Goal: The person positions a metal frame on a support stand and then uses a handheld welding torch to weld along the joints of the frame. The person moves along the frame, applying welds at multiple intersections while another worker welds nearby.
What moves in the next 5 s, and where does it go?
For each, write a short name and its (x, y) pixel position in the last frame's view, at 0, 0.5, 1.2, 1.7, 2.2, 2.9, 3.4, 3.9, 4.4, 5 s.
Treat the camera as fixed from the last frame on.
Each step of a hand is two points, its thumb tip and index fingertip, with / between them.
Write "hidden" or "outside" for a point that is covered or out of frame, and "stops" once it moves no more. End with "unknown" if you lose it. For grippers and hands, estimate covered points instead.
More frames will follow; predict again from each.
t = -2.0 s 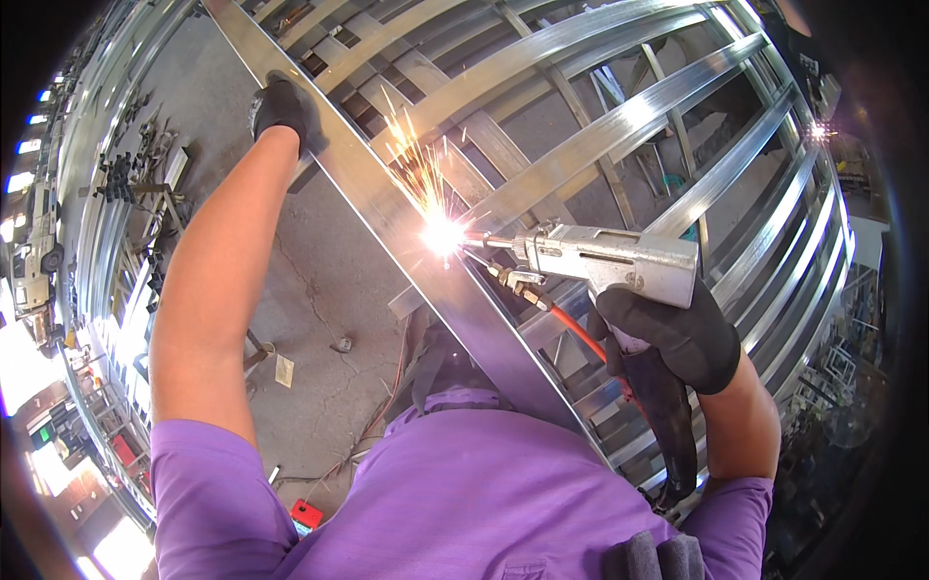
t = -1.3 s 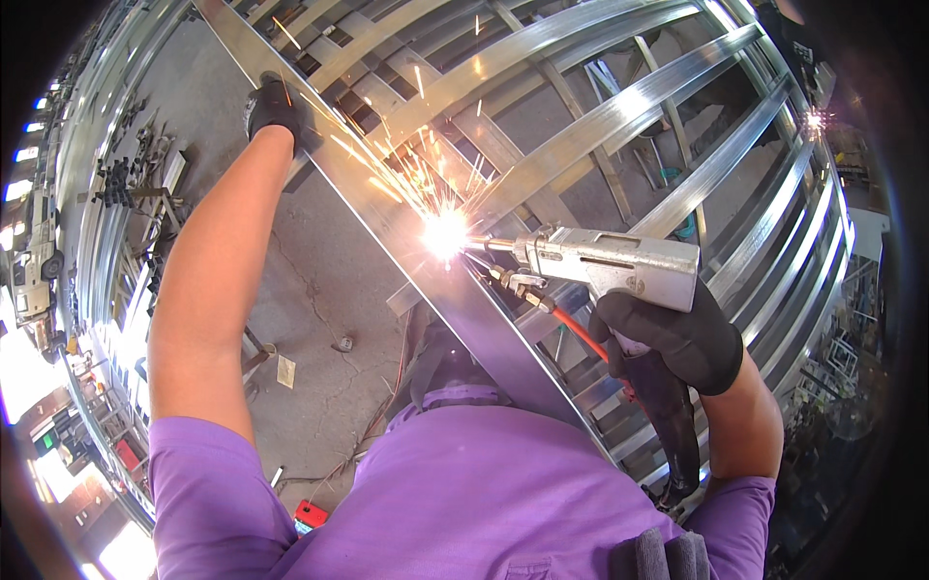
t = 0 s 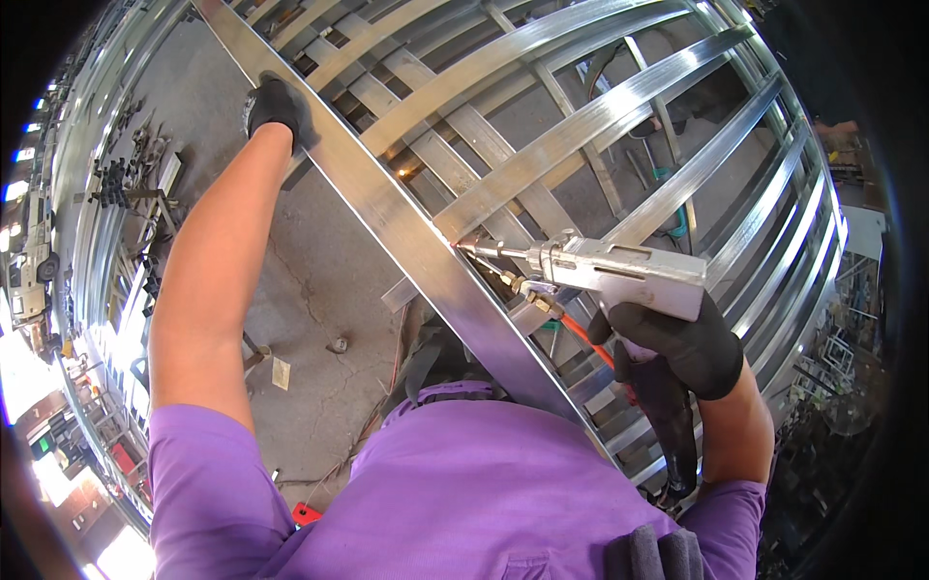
silver handheld welding torch: (629, 275) (619, 268) (616, 268) (619, 272) (618, 270) (620, 277) (676, 314) (661, 357) stops
left hand: (272, 70)/(277, 89) (266, 72)/(276, 93) (267, 71)/(272, 89) (284, 81)/(278, 91) (266, 74)/(277, 90) (265, 73)/(279, 91) (296, 79)/(279, 94) (309, 100)/(305, 123) (314, 113)/(292, 126) (299, 108)/(298, 126)
right hand: (619, 322)/(600, 281) (608, 311)/(589, 261) (604, 318)/(587, 266) (605, 320)/(586, 273) (601, 318)/(584, 269) (606, 327)/(587, 279) (665, 355)/(652, 310) (652, 397)/(641, 353) (647, 393)/(633, 344) (647, 402)/(631, 354)

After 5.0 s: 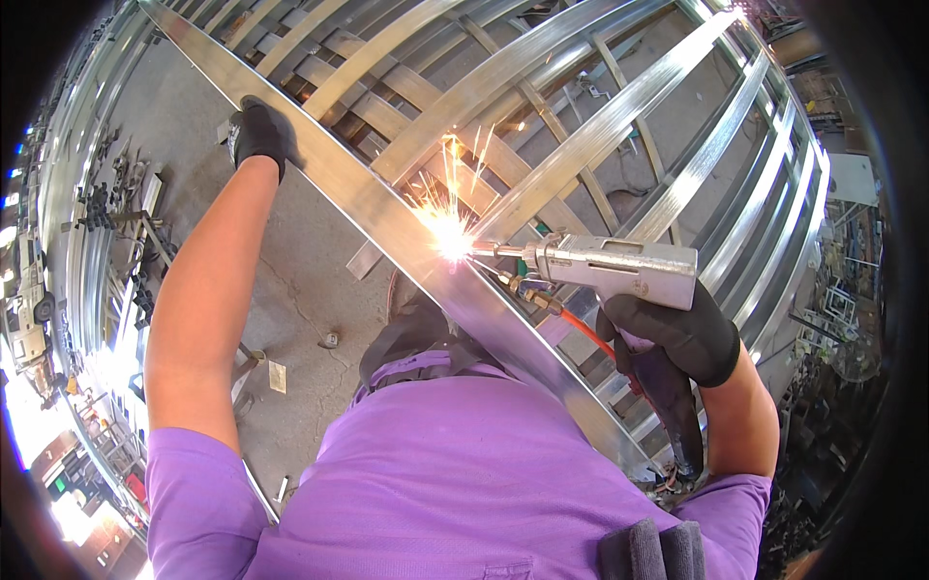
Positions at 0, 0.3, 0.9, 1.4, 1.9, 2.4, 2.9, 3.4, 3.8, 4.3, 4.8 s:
silver handheld welding torch: (620, 268) (622, 270) (625, 275) (625, 278) (630, 284) (632, 289) (638, 296) (756, 332) (730, 522) (740, 446) (684, 361)
left hand: (260, 100)/(261, 118) (255, 100)/(264, 116) (267, 108)/(249, 118) (256, 104)/(256, 114) (245, 98)/(254, 113) (246, 97)/(253, 112) (253, 96)/(252, 113) (251, 88)/(262, 105) (271, 72)/(286, 86) (321, 112)/(341, 128) (300, 139)/(318, 147)
right hand: (621, 319)/(595, 273) (618, 321)/(596, 277) (620, 327)/(595, 274) (623, 329)/(602, 285) (621, 330)/(601, 291) (624, 338)/(607, 301) (627, 341)/(612, 310) (737, 372)/(729, 318) (704, 545)/(710, 509) (719, 476)/(722, 442) (671, 396)/(658, 351)

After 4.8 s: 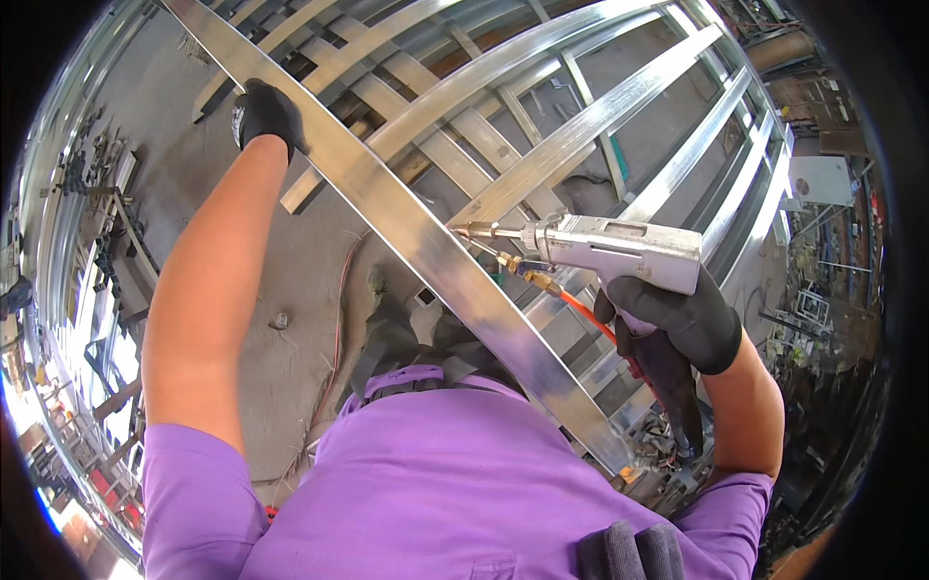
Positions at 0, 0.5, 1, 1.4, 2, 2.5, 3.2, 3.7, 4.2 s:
silver handheld welding torch: (626, 251) (611, 236) (609, 237) (611, 239) (610, 244) (617, 255) (620, 265) (672, 292) (660, 337)
left hand: (248, 81)/(265, 95) (248, 84)/(260, 102) (248, 86)/(260, 101) (270, 95)/(257, 106) (269, 109)/(249, 106) (291, 138)/(250, 106) (290, 128)/(244, 105) (260, 82)/(260, 97) (273, 99)/(274, 119)
right hand: (615, 290)/(594, 248) (607, 273)/(582, 236) (605, 272)/(580, 233) (608, 285)/(582, 239) (609, 295)/(583, 249) (613, 305)/(586, 261) (617, 315)/(591, 263) (659, 332)/(643, 302) (653, 372)/(639, 353)

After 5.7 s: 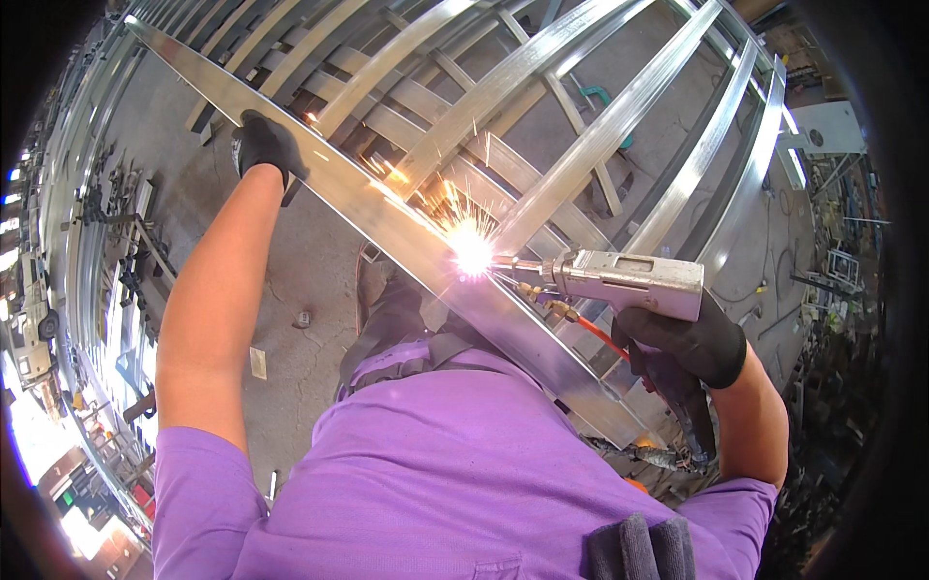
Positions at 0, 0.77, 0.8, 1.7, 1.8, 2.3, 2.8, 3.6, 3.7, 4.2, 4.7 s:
silver handheld welding torch: (634, 281) (642, 289) (642, 289) (649, 302) (650, 304) (688, 312) (685, 357) (684, 360) (684, 362) (686, 366) (687, 371)
left hand: (276, 115)/(262, 130) (270, 110)/(258, 128) (269, 110)/(258, 128) (298, 151)/(253, 131) (292, 159)/(257, 130) (277, 130)/(259, 140) (279, 131)/(250, 132) (264, 113)/(256, 130) (273, 124)/(255, 134) (275, 158)/(250, 138) (276, 157)/(251, 137)
right hand: (627, 323)/(608, 296) (633, 331)/(614, 303) (633, 332)/(614, 304) (638, 342)/(622, 323) (639, 343)/(624, 324) (675, 353)/(663, 331) (677, 400)/(667, 370) (676, 401)/(666, 376) (677, 402)/(666, 375) stops

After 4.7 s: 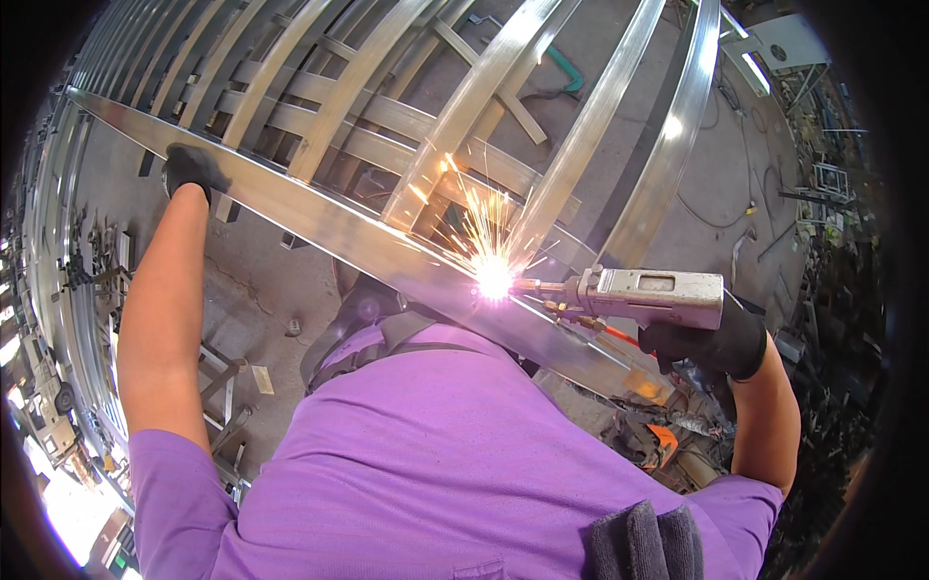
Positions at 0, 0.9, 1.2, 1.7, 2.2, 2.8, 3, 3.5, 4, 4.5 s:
silver handheld welding torch: (656, 297) (662, 306) (664, 314) (658, 302) (646, 292) (649, 294) (647, 293) (650, 297) (680, 306) (662, 385)
left hand: (219, 179)/(194, 167) (219, 183)/(194, 170) (210, 176)/(189, 165) (219, 183)/(193, 170) (206, 178)/(189, 168) (226, 169)/(201, 167) (217, 170)/(193, 168) (212, 166)/(197, 168) (242, 183)/(208, 152) (199, 192)/(220, 191)
right hand: (651, 342)/(636, 312) (658, 348)/(638, 312) (658, 353)/(644, 317) (649, 348)/(631, 303) (637, 335)/(621, 299) (640, 336)/(623, 297) (641, 337)/(624, 298) (643, 340)/(626, 303) (670, 339)/(664, 315) (641, 416)/(644, 396)

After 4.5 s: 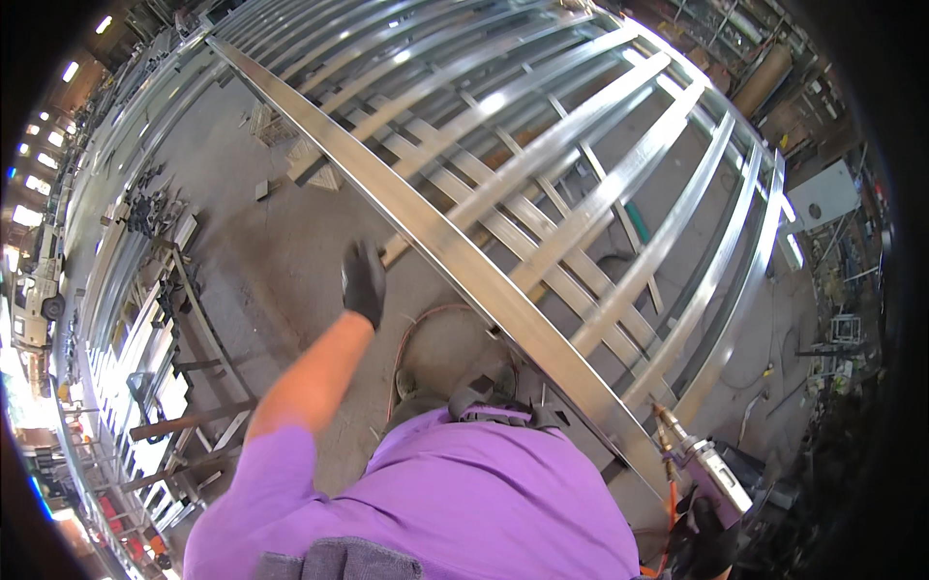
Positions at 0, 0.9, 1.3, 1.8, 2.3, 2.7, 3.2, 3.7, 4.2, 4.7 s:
silver handheld welding torch: (716, 478) (303, 125) (305, 44) outside (305, 30) (305, 34) (307, 42) stops
left hand: (364, 236)/(377, 246) (368, 308)/(408, 306) (328, 181)/(365, 183) (262, 109)/(275, 103) (261, 66)/(262, 85) (250, 64)/(250, 85) stops
right hand: (703, 498)/(700, 490) (281, 149)/(311, 146) (291, 58)/(308, 62) outside/(300, 3) (296, 34)/(306, 41) (296, 37)/(304, 45) (296, 48)/(304, 53) stops

